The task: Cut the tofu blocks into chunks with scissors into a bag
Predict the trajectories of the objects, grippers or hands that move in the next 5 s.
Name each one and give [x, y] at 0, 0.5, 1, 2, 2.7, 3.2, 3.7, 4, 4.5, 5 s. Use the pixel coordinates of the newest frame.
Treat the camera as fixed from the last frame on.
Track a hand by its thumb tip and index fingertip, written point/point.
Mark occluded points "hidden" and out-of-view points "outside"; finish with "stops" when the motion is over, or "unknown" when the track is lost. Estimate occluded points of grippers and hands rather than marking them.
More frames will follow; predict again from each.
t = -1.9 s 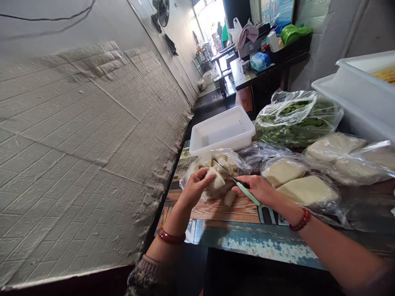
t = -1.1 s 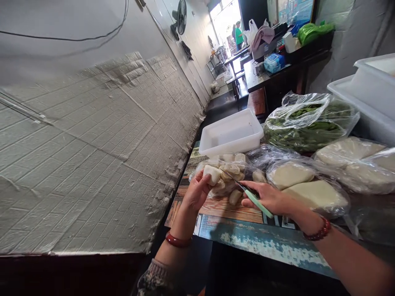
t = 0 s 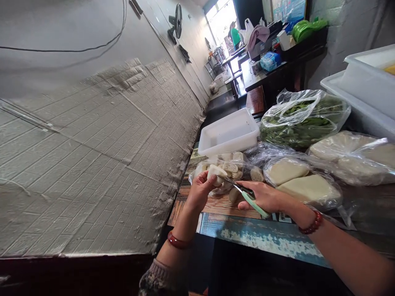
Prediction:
green-handled scissors: [244, 194] [243, 192] [245, 192] [246, 190] [244, 191] [243, 191] [237, 189] stops
left hand: [216, 176]/[219, 173] [211, 175]/[215, 172] [215, 175]/[219, 171] [217, 174]/[220, 173] [213, 171]/[217, 172] [214, 174]/[218, 175] [209, 175]/[213, 178] [210, 174]/[213, 178] [213, 175]/[215, 179] [204, 171]/[209, 171]
right hand: [238, 206]/[233, 186] [237, 199]/[231, 190] [239, 204]/[232, 183] [238, 195]/[235, 190] [238, 201]/[235, 182] [234, 200]/[231, 187] [228, 197]/[227, 189] [228, 195]/[227, 190] [226, 195]/[228, 192] [226, 191]/[229, 190]

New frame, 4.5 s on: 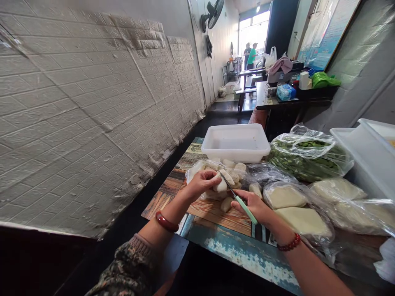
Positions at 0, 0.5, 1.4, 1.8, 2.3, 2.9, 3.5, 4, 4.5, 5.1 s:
green-handled scissors: [238, 199] [238, 197] [243, 206] [243, 206] [245, 204] [241, 204] [243, 205] [243, 204] [240, 204] [243, 207]
white tofu block: [220, 183] [214, 176] [221, 173] [222, 173] [221, 173] [219, 174] [224, 175] [220, 174] [218, 174] [223, 177]
left hand: [223, 178]/[221, 182] [213, 171]/[215, 172] [223, 176]/[218, 170] [225, 177]/[219, 171] [225, 176]/[218, 174] [221, 175]/[217, 177] [226, 177]/[223, 178] [223, 175]/[218, 179] [218, 174]/[216, 178] [222, 177]/[220, 180]
right hand: [229, 203]/[227, 200] [230, 199]/[227, 198] [235, 216]/[231, 195] [236, 218]/[229, 199] [238, 210]/[234, 208] [235, 213]/[231, 194] [236, 216]/[232, 192] [236, 208]/[229, 199] [234, 209]/[228, 197] [235, 217]/[229, 195]

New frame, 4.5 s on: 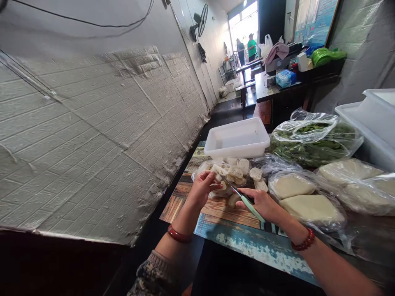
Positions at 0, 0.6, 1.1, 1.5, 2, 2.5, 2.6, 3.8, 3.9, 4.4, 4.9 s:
green-handled scissors: [243, 198] [246, 201] [245, 199] [245, 199] [243, 199] [244, 199] [244, 199] [260, 180] [271, 172] stops
white tofu block: [217, 173] [222, 175] [222, 174] [224, 176] [222, 177] [222, 178] [222, 183] hidden hidden hidden hidden
square tofu chunk: hidden hidden hidden hidden hidden hidden hidden [225, 184] [236, 203] [236, 203] [239, 206]
left hand: [216, 173]/[216, 176] [220, 175]/[221, 177] [223, 177]/[220, 179] [225, 177]/[222, 180] [222, 177]/[219, 180] [220, 177]/[220, 180] [223, 179]/[223, 182] [210, 172]/[208, 167] [216, 170]/[215, 166] [236, 200]/[237, 188] [239, 211]/[246, 205]
right hand: [236, 204]/[232, 193] [237, 211]/[233, 191] [237, 206]/[233, 191] [237, 204]/[232, 193] [235, 203]/[234, 204] unknown

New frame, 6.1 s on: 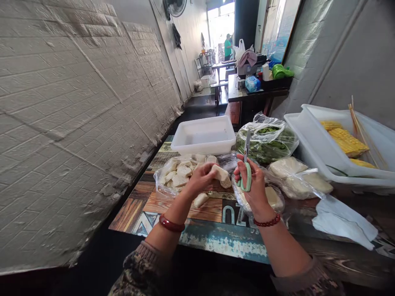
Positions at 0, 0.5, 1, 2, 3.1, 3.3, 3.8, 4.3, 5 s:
green-handled scissors: [246, 164] [245, 166] [232, 158] [210, 145] [246, 170] [248, 198] [261, 220] [225, 218] [220, 165]
clear bag of tofu chunks: [184, 173] [184, 173] [184, 173] [172, 179] [170, 184] stops
small tofu chunk: [225, 181] [227, 184] [217, 202] hidden hidden hidden hidden hidden hidden
small tofu chunk: [220, 173] [224, 178] [210, 198] hidden hidden hidden hidden hidden hidden
left hand: [217, 170]/[220, 168] [225, 185]/[225, 171] [215, 205]/[208, 180] [182, 179]/[187, 167] unknown

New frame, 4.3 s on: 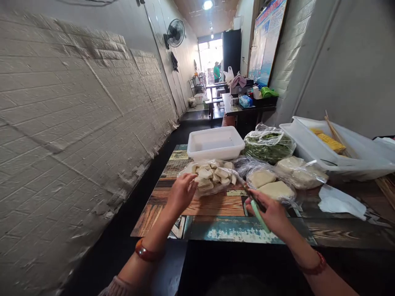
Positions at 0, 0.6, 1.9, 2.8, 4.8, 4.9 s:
green-handled scissors: [254, 204] [243, 160] [256, 133] [228, 136] [271, 146] [282, 150]
clear bag of tofu chunks: [209, 176] [209, 176] [213, 184] [191, 190] [200, 177] [199, 180]
left hand: [198, 182]/[201, 177] [222, 189]/[225, 186] [182, 193]/[188, 195] [151, 176]/[150, 169] [198, 184]/[194, 177] [226, 191]/[224, 185]
right hand: [247, 204]/[246, 190] [236, 166]/[236, 159] [244, 136]/[245, 133] [221, 138]/[222, 133] [268, 151]/[269, 140] [276, 151]/[276, 141]

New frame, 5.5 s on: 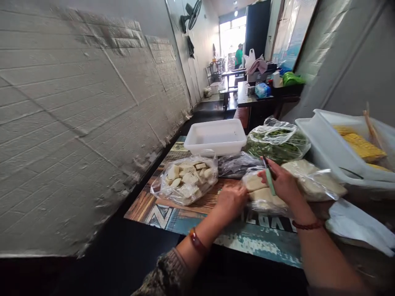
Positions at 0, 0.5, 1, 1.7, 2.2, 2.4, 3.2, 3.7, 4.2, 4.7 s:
green-handled scissors: [268, 173] [268, 165] [264, 166] [268, 167] [265, 171] [263, 170] [283, 164] stops
clear bag with two tofu slabs: [265, 192] [261, 186] [263, 189] [261, 185] [258, 183] [260, 185] [270, 183] [266, 180] stops
left hand: [247, 197]/[247, 193] [247, 181]/[249, 169] [251, 167]/[248, 173] [238, 164]/[237, 170] [238, 162]/[235, 168] [241, 164]/[239, 168] [238, 170]/[239, 175] [243, 171]/[251, 163] [254, 184]/[252, 188] [246, 172]/[255, 171]
right hand: [260, 172]/[261, 158] [267, 164]/[268, 154] [262, 167]/[262, 158] [259, 168]/[262, 159] [253, 174]/[262, 161] [251, 177]/[263, 160] [269, 167]/[278, 158] [267, 165]/[278, 158] stops

